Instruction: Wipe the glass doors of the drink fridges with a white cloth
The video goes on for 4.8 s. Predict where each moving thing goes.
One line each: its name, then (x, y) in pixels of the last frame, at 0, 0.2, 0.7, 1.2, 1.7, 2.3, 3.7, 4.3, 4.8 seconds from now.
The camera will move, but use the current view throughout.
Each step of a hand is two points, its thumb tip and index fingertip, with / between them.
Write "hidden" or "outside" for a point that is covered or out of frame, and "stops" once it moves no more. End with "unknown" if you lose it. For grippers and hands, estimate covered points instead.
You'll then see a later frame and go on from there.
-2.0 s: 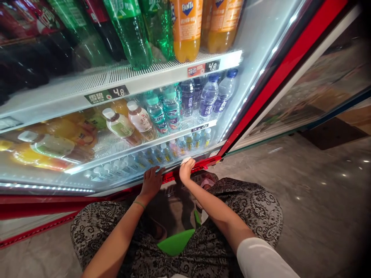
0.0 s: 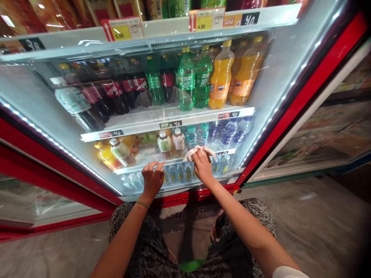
white cloth: (199, 153) (185, 167) (192, 146) (232, 79) outside outside hidden hidden hidden
left hand: (162, 170)/(164, 163) (159, 169)/(161, 162) (154, 161)/(156, 153) (191, 109)/(199, 96) outside unknown
right hand: (195, 166)/(187, 157) (188, 168)/(176, 166) (191, 153)/(179, 149) (228, 96)/(220, 82) outside outside unknown

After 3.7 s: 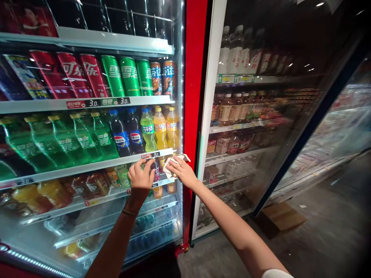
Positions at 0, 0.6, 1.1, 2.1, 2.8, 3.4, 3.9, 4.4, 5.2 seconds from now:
white cloth: (174, 164) (176, 162) (172, 135) (156, 131) (77, 136) (22, 131) outside outside (0, 190)
left hand: (153, 168)/(152, 160) (164, 157)/(166, 151) (151, 149)/(150, 141) (110, 161)/(113, 152) (33, 172)/(25, 160) outside outside outside outside
right hand: (174, 172)/(165, 167) (178, 168)/(168, 164) (172, 147)/(165, 137) (147, 146)/(141, 137) (78, 150)/(56, 137) (26, 156)/outside outside outside outside

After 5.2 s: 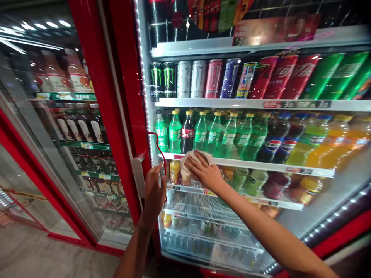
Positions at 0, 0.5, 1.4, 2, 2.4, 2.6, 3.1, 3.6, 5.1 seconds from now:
white cloth: (195, 161) (222, 173) (290, 178) (322, 186) (324, 193) (356, 187) (338, 193) (310, 182) hidden
left hand: (166, 176)/(164, 164) (190, 177)/(191, 165) (226, 179)/(220, 164) (237, 179)/(217, 162) (245, 181)/(232, 164) (287, 190)/(289, 174) (324, 195)/(342, 180) (268, 185)/(273, 172) (57, 172)/(54, 161)
right hand: (191, 171)/(182, 164) (217, 180)/(214, 171) (271, 181)/(268, 170) (314, 191)/(314, 179) (314, 197)/(309, 185) (328, 194)/(325, 182) (330, 198)/(323, 187) (298, 194)/(289, 182) unknown

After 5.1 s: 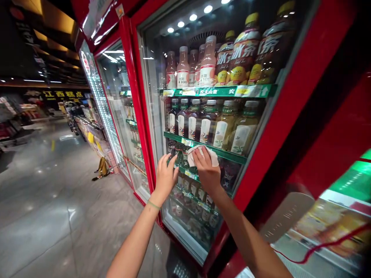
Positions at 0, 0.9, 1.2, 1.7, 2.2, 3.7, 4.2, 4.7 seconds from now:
white cloth: hidden (260, 188) (258, 185) (211, 141) (182, 143) (27, 146) hidden hidden
red-framed glass fridge door: (200, 143) (200, 143) (200, 143) (200, 143) (197, 143) (152, 162) outside (179, 144)
left hand: (176, 167)/(177, 157) (194, 164)/(200, 157) (193, 162)/(197, 153) (156, 148)/(152, 137) (148, 137)/(147, 135) (74, 176)/(91, 173) (74, 187)/(77, 192) (165, 246)/(172, 199)

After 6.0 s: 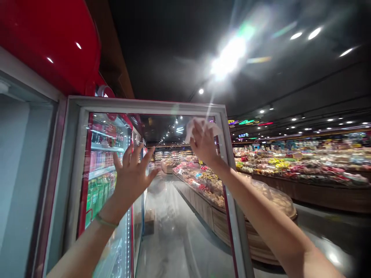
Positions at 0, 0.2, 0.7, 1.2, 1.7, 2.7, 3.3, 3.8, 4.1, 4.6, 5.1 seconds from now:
white cloth: (201, 130) (210, 125) (188, 127) (150, 126) (111, 124) (158, 132) (209, 156) (218, 160) (211, 163) (161, 191) (150, 155)
left hand: (158, 166)/(154, 148) (154, 143)/(151, 127) (148, 149)/(143, 134) (128, 166)/(116, 144) (124, 190)/(106, 165) (126, 195)/(109, 171) (163, 214)/(155, 187) (159, 219)/(148, 194) (147, 226)/(137, 201) (140, 244)/(130, 218) (131, 251)/(118, 224)
right hand: (196, 134)/(194, 124) (196, 132)/(194, 121) (175, 134)/(172, 123) (143, 134)/(141, 120) (102, 134)/(90, 122) (152, 149)/(139, 133) (202, 166)/(195, 149) (206, 176)/(203, 159) (196, 180)/(191, 163) (162, 193)/(148, 183) (141, 173)/(130, 158)

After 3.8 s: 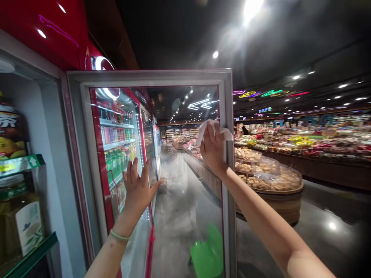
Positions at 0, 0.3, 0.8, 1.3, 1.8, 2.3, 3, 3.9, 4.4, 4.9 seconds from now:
white cloth: (213, 133) (206, 136) (160, 159) (148, 129) (108, 135) (120, 132) (115, 173) (187, 183) (212, 203) (209, 190)
left hand: (159, 179)/(149, 161) (150, 183)/(141, 165) (146, 194)/(137, 176) (140, 197)/(129, 180) (140, 199)/(128, 181) (139, 201)/(128, 184) (146, 218)/(133, 200) (152, 211)/(137, 191) (163, 216)/(150, 198) (161, 220)/(148, 204)
right hand: (200, 147)/(199, 132) (191, 151)/(187, 136) (161, 161)/(149, 152) (143, 144)/(131, 131) (110, 142)/(92, 135) (116, 151)/(103, 141) (119, 174)/(104, 166) (184, 187)/(178, 175) (203, 207)/(200, 194) (197, 202)/(196, 190)

